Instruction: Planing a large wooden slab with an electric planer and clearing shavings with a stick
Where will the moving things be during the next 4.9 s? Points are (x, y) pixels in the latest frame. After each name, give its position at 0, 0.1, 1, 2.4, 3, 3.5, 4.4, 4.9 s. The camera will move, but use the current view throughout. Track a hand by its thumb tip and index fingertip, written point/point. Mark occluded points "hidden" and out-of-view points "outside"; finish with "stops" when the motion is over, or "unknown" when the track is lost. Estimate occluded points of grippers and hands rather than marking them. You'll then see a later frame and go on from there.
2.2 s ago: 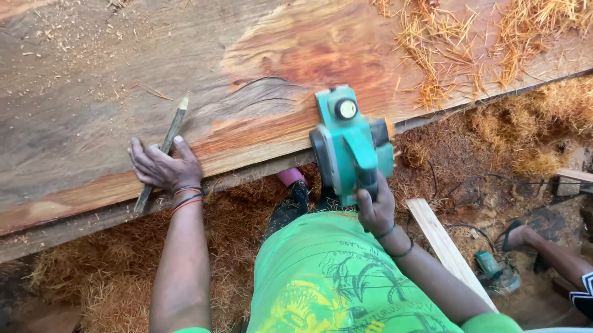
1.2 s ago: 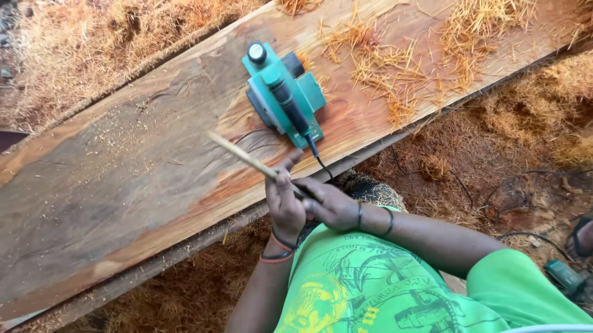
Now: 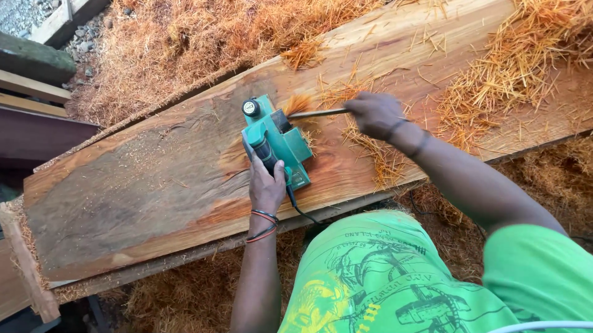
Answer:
teal electric planer: (274, 145) (274, 145) (262, 151) (308, 213) (279, 115) (276, 174) (259, 94) (280, 167)
pointed wooden stick: (334, 112) (365, 86) (229, 194) (203, 199) stops
left hand: (280, 161)/(254, 151) (280, 160)/(254, 151) (246, 189)/(265, 194) (213, 193)/(200, 198) (213, 196)/(200, 201) (210, 192)/(198, 197) stops
right hand: (350, 114)/(344, 112) (388, 103)/(383, 97) (270, 180)/(275, 161) (319, 247)/(332, 230) (278, 112)/(290, 92) (296, 189)/(300, 183) (265, 88)/(272, 87) (300, 187)/(305, 184)

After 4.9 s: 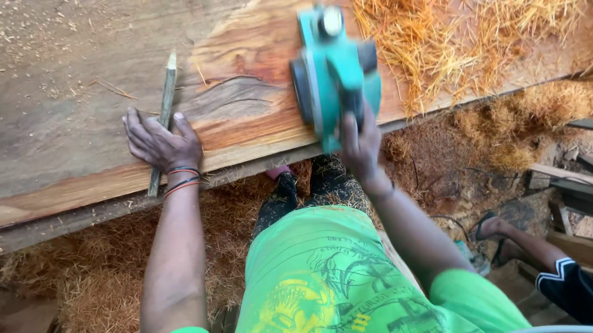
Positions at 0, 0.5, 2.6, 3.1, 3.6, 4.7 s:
teal electric planer: (335, 79) (335, 78) outside (374, 142) outside (382, 115)
left hand: (179, 115)/(162, 125) (176, 113)/(160, 123) (176, 115)/(150, 115) (175, 112)/(155, 115) (175, 115)/(150, 117) (181, 111)/(148, 110)
right hand: (350, 112)/(345, 110) (348, 117)/(352, 100) outside (383, 190)/(384, 171) outside (395, 157)/(399, 137)

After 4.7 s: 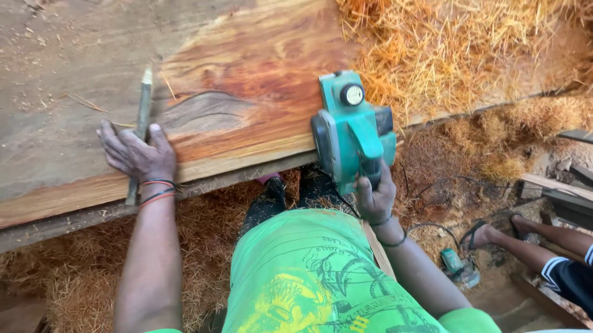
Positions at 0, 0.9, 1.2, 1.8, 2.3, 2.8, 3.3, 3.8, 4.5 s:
teal electric planer: (352, 134) (360, 144) (363, 147) (346, 38) outside (343, 170) (306, 48) outside outside
pointed wooden stick: (141, 135) (147, 139) (147, 133) (146, 137) (148, 131) (147, 130) (146, 136) (146, 137) (371, 51)
left hand: (153, 127)/(119, 126) (159, 132)/(136, 135) (159, 126)/(122, 122) (158, 127)/(131, 128) (159, 129)/(126, 125) (158, 124)/(121, 121) (160, 123)/(140, 132) (156, 123)/(138, 131) (398, 77)/(390, 87)

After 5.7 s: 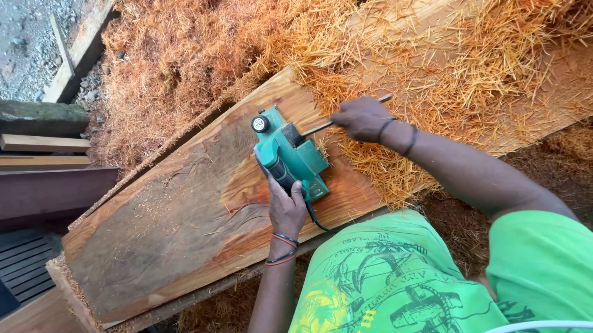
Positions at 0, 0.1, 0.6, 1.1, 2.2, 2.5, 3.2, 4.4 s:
teal electric planer: (287, 155) (288, 156) (287, 155) (286, 155) (284, 160) (279, 171) (288, 199) hidden
pointed wooden stick: (338, 119) (359, 112) (339, 122) (355, 131) (525, 88) (525, 107) (191, 252) (193, 230)
left hand: (297, 183)/(270, 174) (298, 183)/(271, 174) (296, 184)/(272, 174) (298, 183)/(273, 174) (298, 186)/(271, 176) (285, 213)/(263, 197) (205, 271)/(207, 268) (194, 234)/(192, 234)
right hand: (340, 124)/(343, 125) (368, 117)/(372, 119) (331, 126)/(335, 126) (367, 142)/(373, 143) (519, 121)/(523, 124) (515, 126)/(513, 121) (293, 188)/(298, 186) unknown

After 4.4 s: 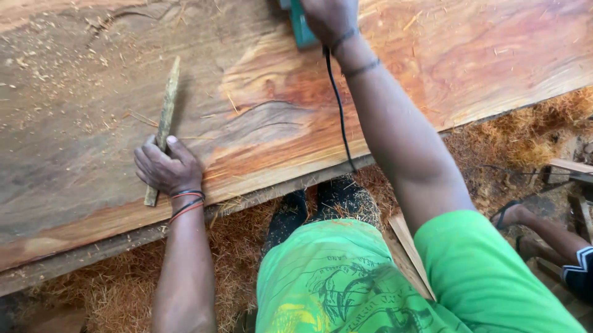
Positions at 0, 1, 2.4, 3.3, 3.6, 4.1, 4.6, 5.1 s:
teal electric planer: hidden (465, 44) (336, 37) (335, 40) (339, 41) (350, 37) (339, 40) (341, 37)
pointed wooden stick: (163, 130) (396, 92) outside outside outside outside (406, 1) outside
left hand: (168, 137)/(157, 138) (428, 114)/(401, 90) (318, 81)/(273, 67) (316, 83)/(270, 71) (322, 83)/(274, 67) (331, 76)/(282, 60) (324, 79)/(271, 64) (325, 82)/(273, 64)

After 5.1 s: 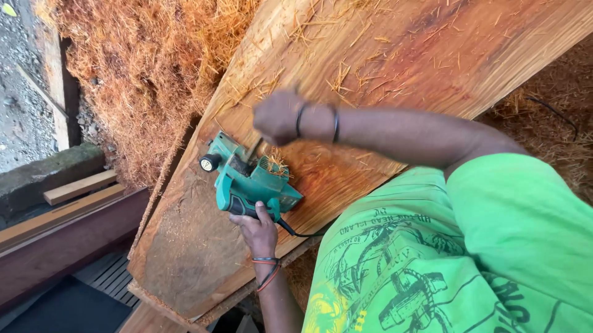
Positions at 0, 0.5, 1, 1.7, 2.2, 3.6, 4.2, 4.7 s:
teal electric planer: (249, 180) (251, 182) (250, 181) (247, 178) (329, 229) (256, 194) (310, 210) (227, 159)
pointed wooden stick: (261, 139) (266, 116) (302, 70) (233, 286) (237, 248) (233, 240) (232, 237) (229, 242)
left hand: (260, 203)/(229, 211) (261, 204)/(231, 209) (258, 203)/(240, 209) (239, 280)/(251, 280) (243, 246)/(234, 254) (238, 236)/(224, 239) (237, 235)/(228, 240) (231, 240)/(222, 244)
right hand: (265, 133)/(271, 130) (269, 119)/(275, 115) (308, 73)/(310, 67) (252, 204)/(244, 175) (339, 257)/(341, 236) (258, 192)/(259, 174) (330, 247)/(333, 230) (223, 155)/(232, 147)

